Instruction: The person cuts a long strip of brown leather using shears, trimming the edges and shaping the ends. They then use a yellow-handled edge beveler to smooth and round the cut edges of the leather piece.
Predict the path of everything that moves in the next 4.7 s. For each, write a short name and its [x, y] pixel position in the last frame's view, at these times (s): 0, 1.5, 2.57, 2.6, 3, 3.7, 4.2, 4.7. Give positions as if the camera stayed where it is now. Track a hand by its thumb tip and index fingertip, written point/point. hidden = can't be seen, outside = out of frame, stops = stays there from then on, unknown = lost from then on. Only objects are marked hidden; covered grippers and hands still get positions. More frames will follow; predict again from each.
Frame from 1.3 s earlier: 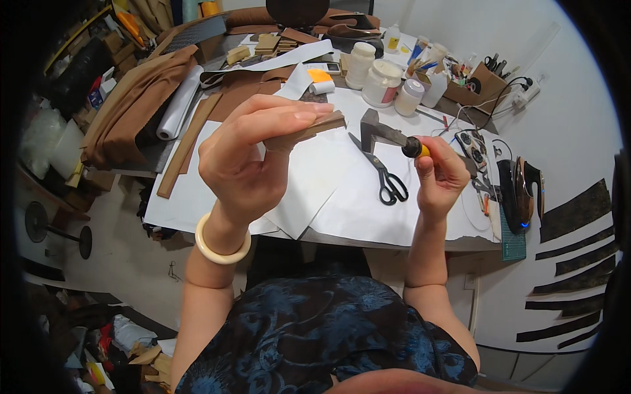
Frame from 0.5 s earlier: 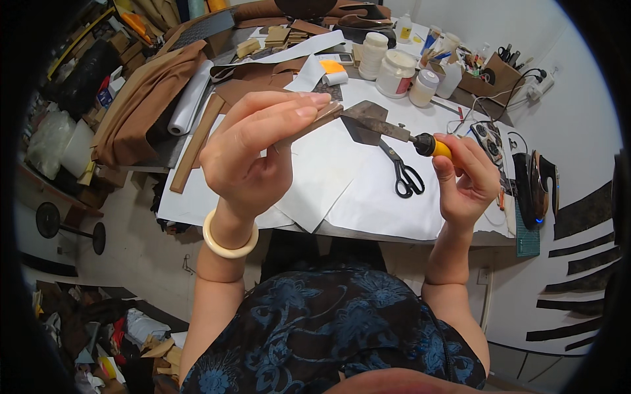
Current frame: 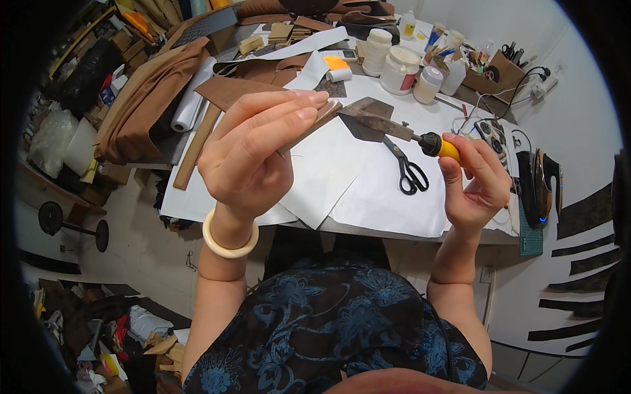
long brown leather strip with folded edges: [317, 119] [293, 85] [262, 141] [262, 141] [265, 139] [265, 139] [272, 35] [311, 90]
yellow-handled mini iron tool: [422, 140] [424, 161] [414, 163] [414, 163] [421, 162] [421, 164] [492, 127] [403, 128]
left hand: [284, 118]/[314, 105] [286, 87]/[294, 75] [322, 108]/[336, 87] [322, 108]/[336, 87] [327, 118]/[342, 97] [326, 120]/[342, 100] [283, 45]/[263, 39] [338, 98]/[324, 93]
right hand: [433, 153]/[448, 131] [428, 180]/[459, 165] [424, 186]/[449, 172] [425, 186]/[450, 171] [436, 180]/[456, 166] [437, 181]/[453, 168] [498, 140]/[472, 131] [419, 131]/[390, 148]

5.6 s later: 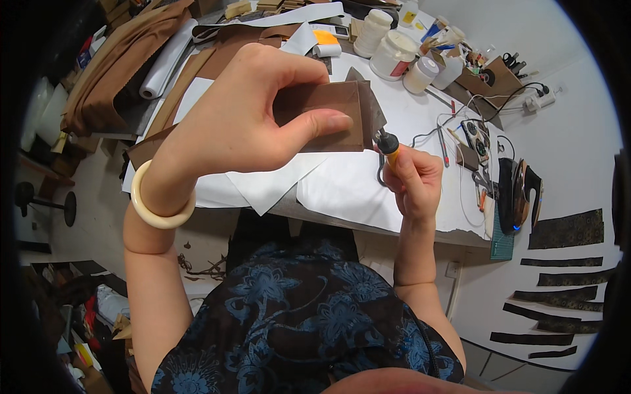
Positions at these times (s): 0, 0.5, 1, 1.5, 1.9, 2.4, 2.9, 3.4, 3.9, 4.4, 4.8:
long brown leather strip with folded edges: [301, 101] [293, 110] [282, 110] [276, 116] [274, 106] [296, 126] [231, 129] [231, 129] [229, 129] stops
yellow-handled mini iron tool: [385, 141] [393, 150] [413, 151] [384, 147] [403, 140] [418, 139] [383, 175] [381, 174] [381, 171] [376, 164] [374, 174]
left hand: [340, 123]/[289, 113] [322, 129]/[288, 118] [314, 125]/[290, 114] [305, 134]/[292, 118] [303, 115]/[290, 100] [294, 136]/[294, 115] [305, 133]/[313, 121] [306, 129]/[313, 124] [304, 126]/[312, 124] [305, 120]/[310, 119] [296, 121]/[310, 108]
right hand: [397, 155]/[379, 141] [396, 165]/[396, 149] [433, 162]/[411, 148] [399, 159]/[394, 156] [424, 150]/[407, 148] [429, 155]/[414, 161] [391, 192]/[396, 190] [390, 191]/[391, 197] [389, 187]/[392, 195] [389, 180]/[389, 190] [381, 192]/[383, 198]

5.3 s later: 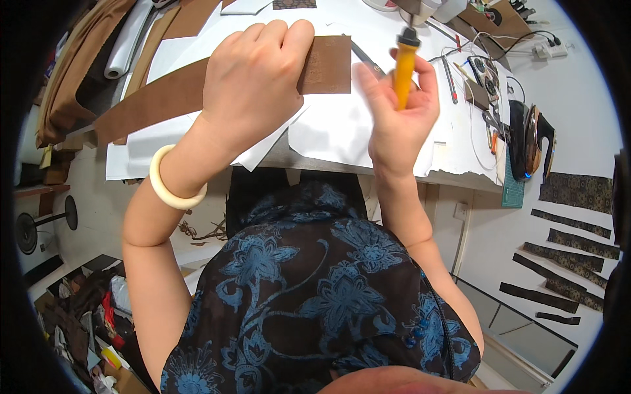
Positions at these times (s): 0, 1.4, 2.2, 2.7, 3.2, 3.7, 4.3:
long brown leather strip with folded edges: [194, 87] [269, 20] outside outside outside outside outside
yellow-handled mini iron tool: [407, 41] outside [437, 16] [424, 36] [403, 38] [411, 55] [415, 62]
left hand: [286, 59]/[293, 51] [279, 155]/[336, 101] unknown
right hand: [365, 70]/[396, 57] [290, 17]/[325, 7] [436, 45]/[423, 29] [424, 61]/[421, 50] [425, 58]/[399, 46] [433, 76]/[407, 61] [418, 79]/[416, 64]

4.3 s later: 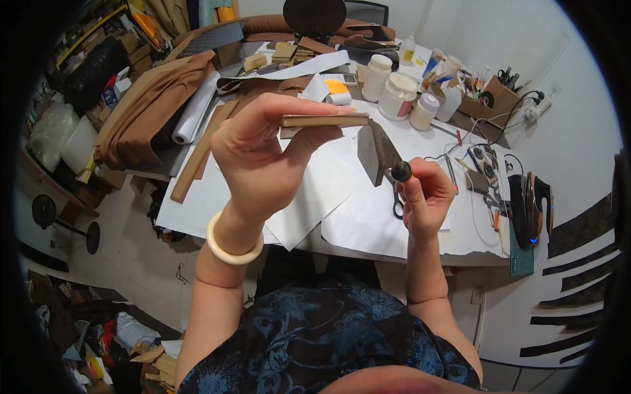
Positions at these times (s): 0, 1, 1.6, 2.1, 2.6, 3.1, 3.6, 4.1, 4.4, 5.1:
long brown leather strip with folded edges: [323, 120] [310, 138] [312, 139] [306, 138] [311, 144] [306, 144] [306, 147] [309, 150] [310, 153] [304, 141]
yellow-handled mini iron tool: [399, 169] [418, 176] [423, 181] [418, 182] [412, 187] [419, 183] [422, 185] [421, 188] [420, 188] [399, 208]
left hand: [334, 129]/[327, 105] [309, 132]/[316, 121] [304, 132]/[313, 124] [301, 132]/[306, 122] [295, 136]/[311, 122] [290, 139]/[304, 125] [292, 138]/[305, 129] [298, 140]/[311, 135] [302, 143]/[312, 136] [291, 134]/[304, 127]
right hand: [401, 180]/[401, 170] [419, 191]/[437, 176] [420, 198]/[445, 180] [419, 202]/[441, 182] [415, 203]/[434, 187] [422, 199]/[441, 182] [427, 202]/[447, 182] [424, 204]/[446, 181] [423, 204]/[445, 182] [406, 220]/[429, 195]

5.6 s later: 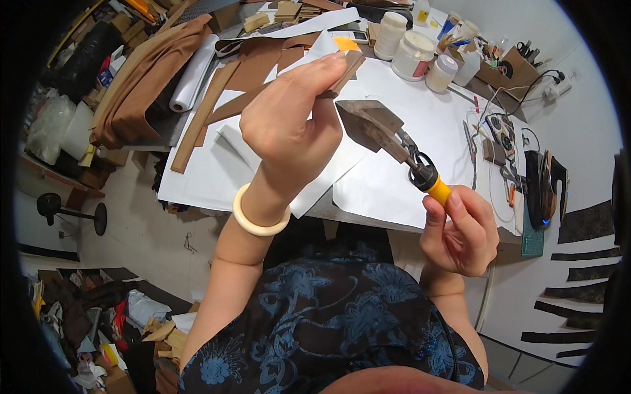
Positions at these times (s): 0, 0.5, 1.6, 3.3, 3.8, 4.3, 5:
long brown leather strip with folded edges: [242, 103] [247, 94] [240, 94] [264, 35] [288, 153] [276, 184] [278, 180]
yellow-handled mini iron tool: [419, 171] [421, 168] [421, 165] [471, 116] [447, 124] [413, 155] [375, 173]
left hand: [314, 87]/[337, 63] [314, 82]/[341, 61] [310, 87]/[337, 61] [310, 29]/outside [323, 125]/[317, 100] [335, 166]/[328, 163] [330, 164]/[327, 165]
right hand: [415, 199]/[447, 191] [416, 197]/[449, 187] [425, 189]/[449, 181] [479, 142]/[458, 130] [453, 144]/[445, 141] [420, 168]/[425, 163] [385, 184]/[386, 173]

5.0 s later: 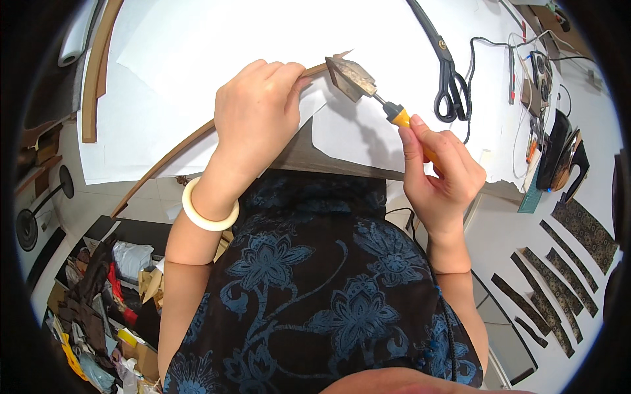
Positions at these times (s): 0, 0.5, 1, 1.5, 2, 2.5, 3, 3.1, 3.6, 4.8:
long brown leather strip with folded edges: [209, 127] [208, 128] [166, 162] [313, 96] [304, 129] [299, 125] [298, 143] [296, 146] [284, 109] [212, 150]
yellow-handled mini iron tool: [390, 109] [391, 109] [445, 115] [426, 143] [428, 149] [455, 166] [431, 159] [429, 156] [474, 150] [402, 139]
left hand: [303, 79]/[297, 82] [300, 79]/[297, 73] [294, 59]/[285, 61] [334, 98]/[320, 95] [339, 125]/[321, 114] [341, 127]/[319, 108] [335, 144]/[317, 123] [333, 145]/[316, 124] [296, 120]/[289, 114] [290, 117]/[299, 113]
right hand: [405, 131]/[412, 118] [410, 131]/[417, 120] [438, 143]/[459, 137] [414, 168]/[448, 165] [416, 173]/[445, 173] [431, 184]/[468, 189] [415, 178]/[447, 182] [414, 178]/[445, 181] [455, 172]/[480, 173] [426, 155]/[428, 141]

